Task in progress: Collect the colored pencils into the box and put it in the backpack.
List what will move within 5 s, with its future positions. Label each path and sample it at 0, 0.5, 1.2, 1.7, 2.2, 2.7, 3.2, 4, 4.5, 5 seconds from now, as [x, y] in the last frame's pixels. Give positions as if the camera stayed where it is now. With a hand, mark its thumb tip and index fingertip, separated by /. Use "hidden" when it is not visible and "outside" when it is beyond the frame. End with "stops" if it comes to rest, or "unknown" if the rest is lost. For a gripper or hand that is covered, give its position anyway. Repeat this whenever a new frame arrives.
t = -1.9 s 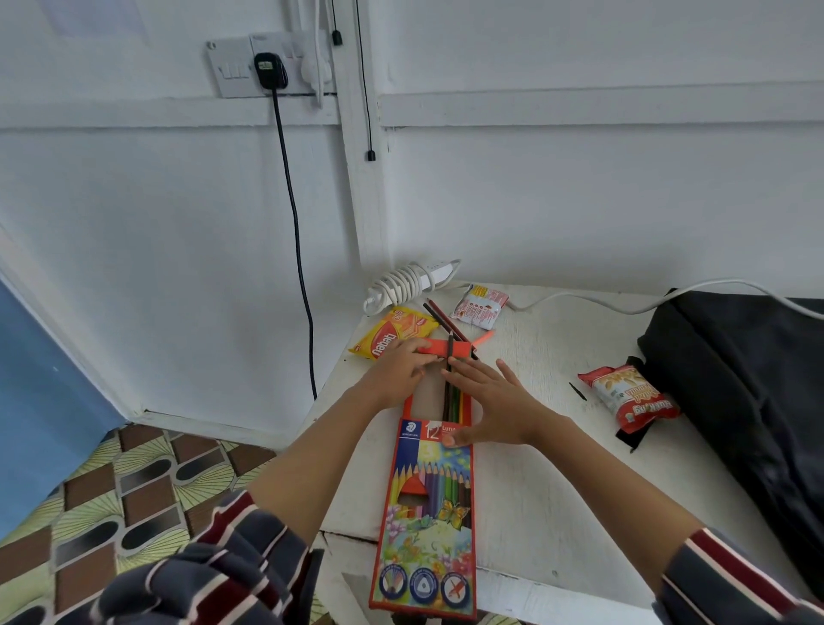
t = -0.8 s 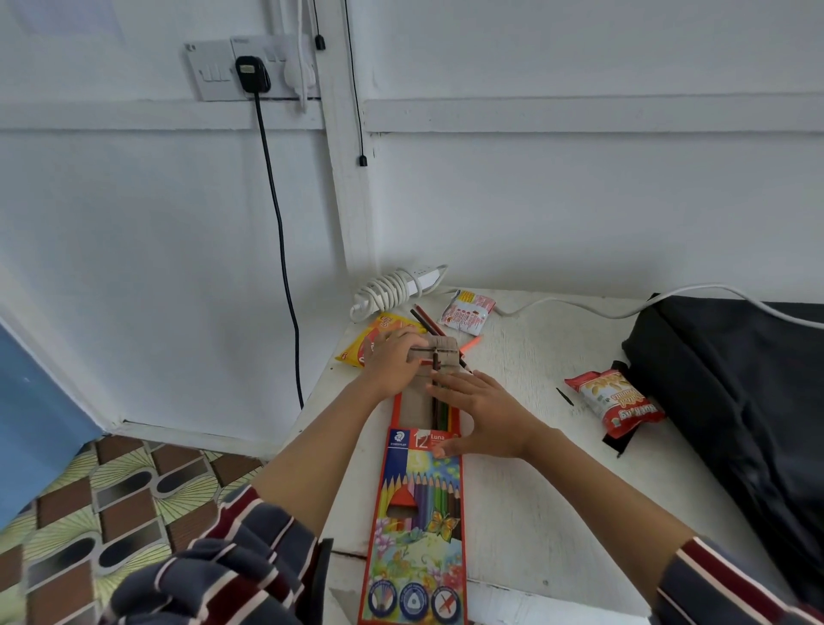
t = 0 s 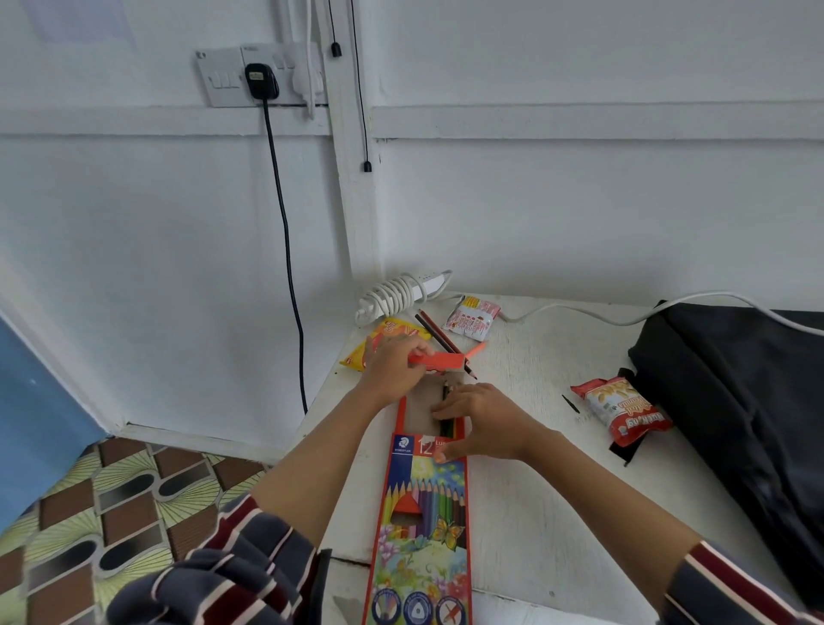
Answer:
red pencil: [443, 334] [443, 334] [443, 334] [452, 337] [454, 317] [464, 297] [440, 347] [440, 361] [441, 370] [439, 389]
dark purple pencil: [445, 345] [445, 345] [455, 325] [451, 319] [460, 306] [425, 274] [407, 343] [416, 322] [431, 329] [430, 338]
left hand: [422, 361]/[431, 351] [426, 349]/[434, 353] [434, 334]/[448, 323] [434, 344]/[448, 328] [438, 332]/[450, 321] [416, 306]/[436, 297] [417, 354]/[428, 331] [425, 339]/[428, 317] [434, 348]/[442, 326] [427, 353]/[438, 334]
right hand: [430, 448]/[427, 410] [438, 408]/[428, 389] [452, 336]/[449, 326] [447, 346]/[450, 331] [464, 334]/[459, 323] [473, 320]/[457, 295] [445, 378]/[429, 365] [434, 392]/[427, 372] [433, 396]/[435, 347] [433, 405]/[434, 361]

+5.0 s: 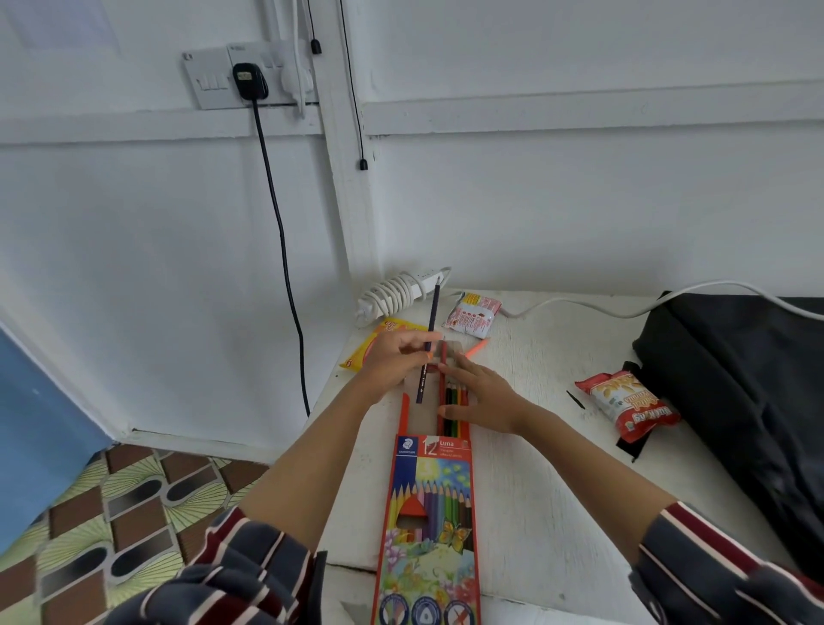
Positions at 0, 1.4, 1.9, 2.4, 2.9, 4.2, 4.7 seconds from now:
red pencil: [442, 389] [442, 412] stops
dark purple pencil: [429, 341] [424, 363] [427, 368] [437, 385] [440, 393] [439, 415] [439, 415]
left hand: [428, 353]/[438, 334] [428, 372]/[433, 353] [433, 378]/[438, 357] [442, 397]/[440, 369] [445, 388]/[446, 389] [438, 378]/[439, 364] [437, 375]/[440, 359]
right hand: [436, 406]/[435, 361] [425, 408]/[438, 370] [436, 419]/[437, 376] [438, 421]/[439, 373] [438, 420]/[440, 372] [480, 364]/[472, 351] [473, 357]/[466, 350]

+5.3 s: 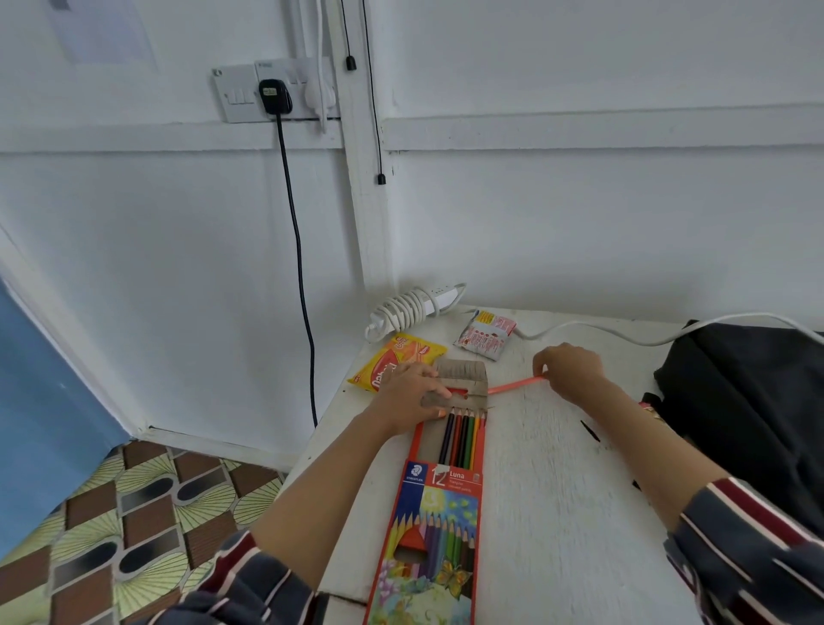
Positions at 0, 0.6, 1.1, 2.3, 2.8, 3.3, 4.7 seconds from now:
colored pencil box: [434, 510] [434, 507] [433, 509] [431, 517] [433, 524] [433, 523] [532, 459]
salmon pink pencil: [512, 385] [514, 389] [528, 403] [451, 396] [440, 426] [436, 453] hidden
left hand: [445, 406]/[449, 390] [447, 410]/[450, 392] [446, 413]/[452, 396] [424, 390]/[438, 377] [426, 396]/[443, 385] [421, 399]/[439, 389] outside
right hand: [554, 367]/[536, 368] [532, 373]/[543, 377] [540, 382]/[554, 377] [454, 387]/[452, 371] [425, 453]/[427, 400] [428, 475]/[435, 434] outside

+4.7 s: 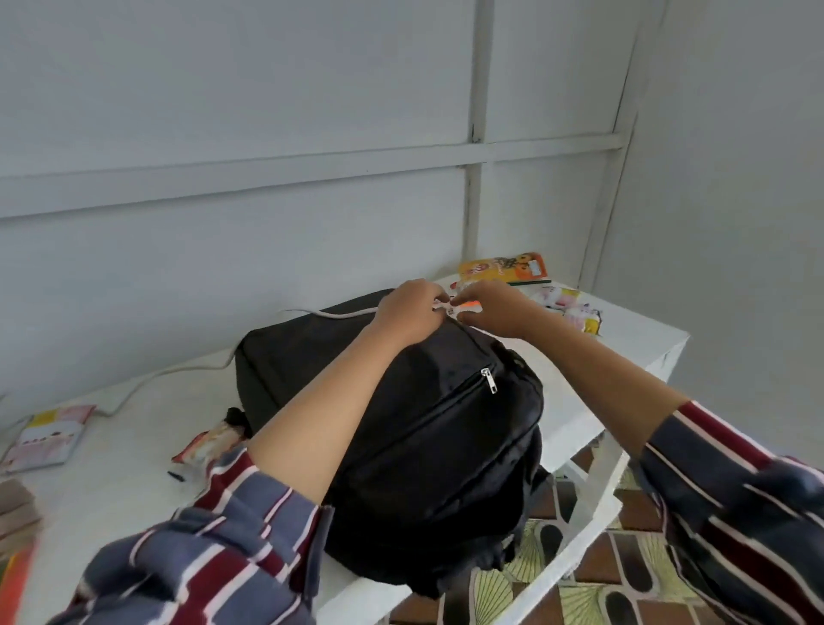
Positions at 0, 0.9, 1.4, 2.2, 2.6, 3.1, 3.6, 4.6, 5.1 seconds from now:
dark blue pencil: hidden [523, 328] [523, 328] [510, 326] [510, 328] [500, 312] [450, 288] outside outside
light blue pencil: hidden [562, 315] [564, 315] [558, 311] [558, 312] [540, 294] [481, 254] [69, 453] outside
left hand: [442, 305]/[450, 297] [528, 302]/[527, 291] [532, 319]/[522, 304] [520, 323]/[512, 315] [519, 326]/[510, 321] [505, 311]/[507, 310] [454, 285]/[446, 273] outside outside
right hand: [460, 312]/[449, 302] [562, 307]/[550, 299] [550, 321]/[539, 318] [553, 314]/[539, 312] [554, 315]/[539, 316] [544, 308]/[530, 302] [484, 286]/[473, 248] [87, 511]/[74, 481] outside

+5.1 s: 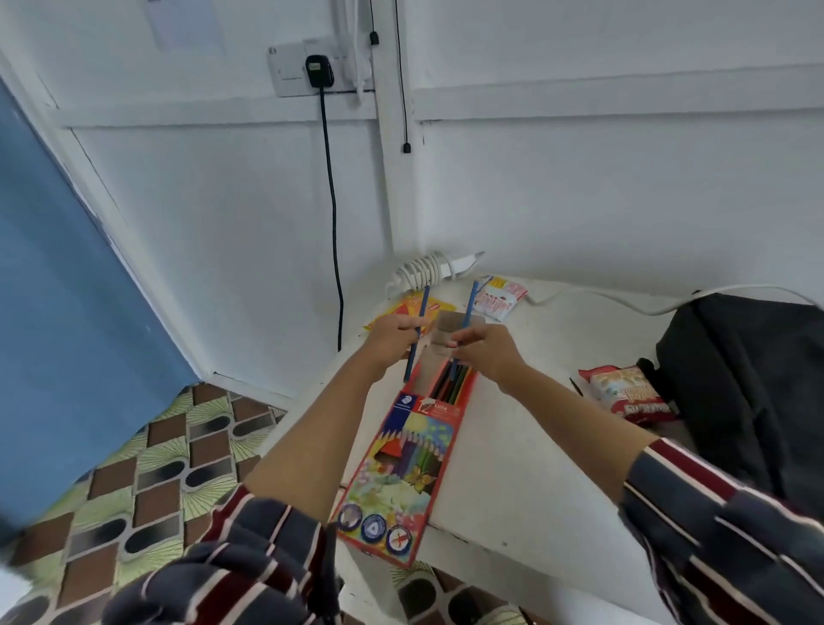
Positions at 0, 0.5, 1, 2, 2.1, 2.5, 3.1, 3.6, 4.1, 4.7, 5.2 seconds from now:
colored pencil box: [409, 445] [409, 445] [409, 445] [409, 445] [409, 445] [414, 445] [408, 442] [406, 441] [457, 409] stops
dark blue pencil: [417, 332] [426, 337] [423, 338] [440, 340] [441, 342] [455, 335] [440, 369] [433, 384] [434, 379] [434, 379] hidden
light blue pencil: [463, 327] [446, 343] [438, 373] [431, 379] [431, 379] [431, 379] [431, 379] [431, 379] [431, 379] [431, 379] hidden
left hand: [411, 337]/[428, 324] [417, 341]/[435, 328] [415, 342]/[432, 329] [440, 348]/[444, 318] [439, 349]/[439, 316] [421, 370]/[430, 365] [423, 373]/[429, 365] [423, 375]/[433, 360] [490, 316]/[500, 301] outside outside
right hand: [454, 355]/[453, 344] [435, 356]/[438, 345] [414, 399]/[431, 354] [444, 324]/[457, 296] [442, 334]/[449, 304] [457, 321]/[462, 293] [434, 366]/[439, 341] [423, 373]/[425, 367] [511, 324]/[517, 304] outside outside

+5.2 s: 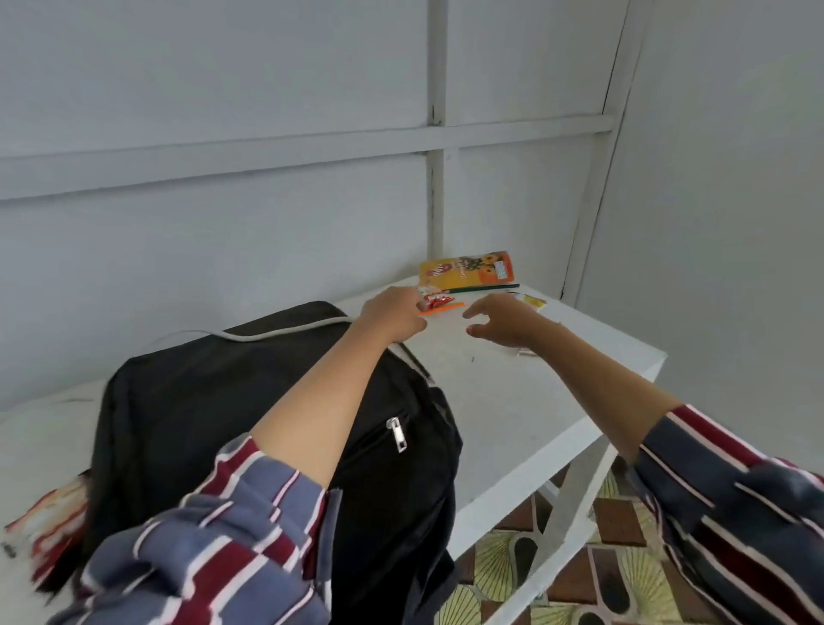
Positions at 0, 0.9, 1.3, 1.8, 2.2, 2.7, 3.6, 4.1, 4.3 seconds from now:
orange pencil: [440, 309] [440, 309] [435, 311] [433, 314] [433, 314] [435, 270] [137, 395] outside outside
dark green pencil: [483, 287] [483, 287] [477, 288] [474, 289] [480, 294] [474, 269] [195, 331] outside outside
left hand: [422, 319]/[426, 307] [452, 296]/[454, 289] [459, 304]/[457, 299] [453, 302]/[456, 300] [451, 299]/[455, 300] [447, 263]/[446, 264] [134, 367]/[113, 326] outside outside
right hand: [468, 327]/[464, 313] [495, 281]/[481, 279] [483, 283]/[471, 283] [479, 283]/[470, 283] [480, 287]/[479, 287] [473, 268]/[469, 269] [200, 340]/[169, 328] outside outside

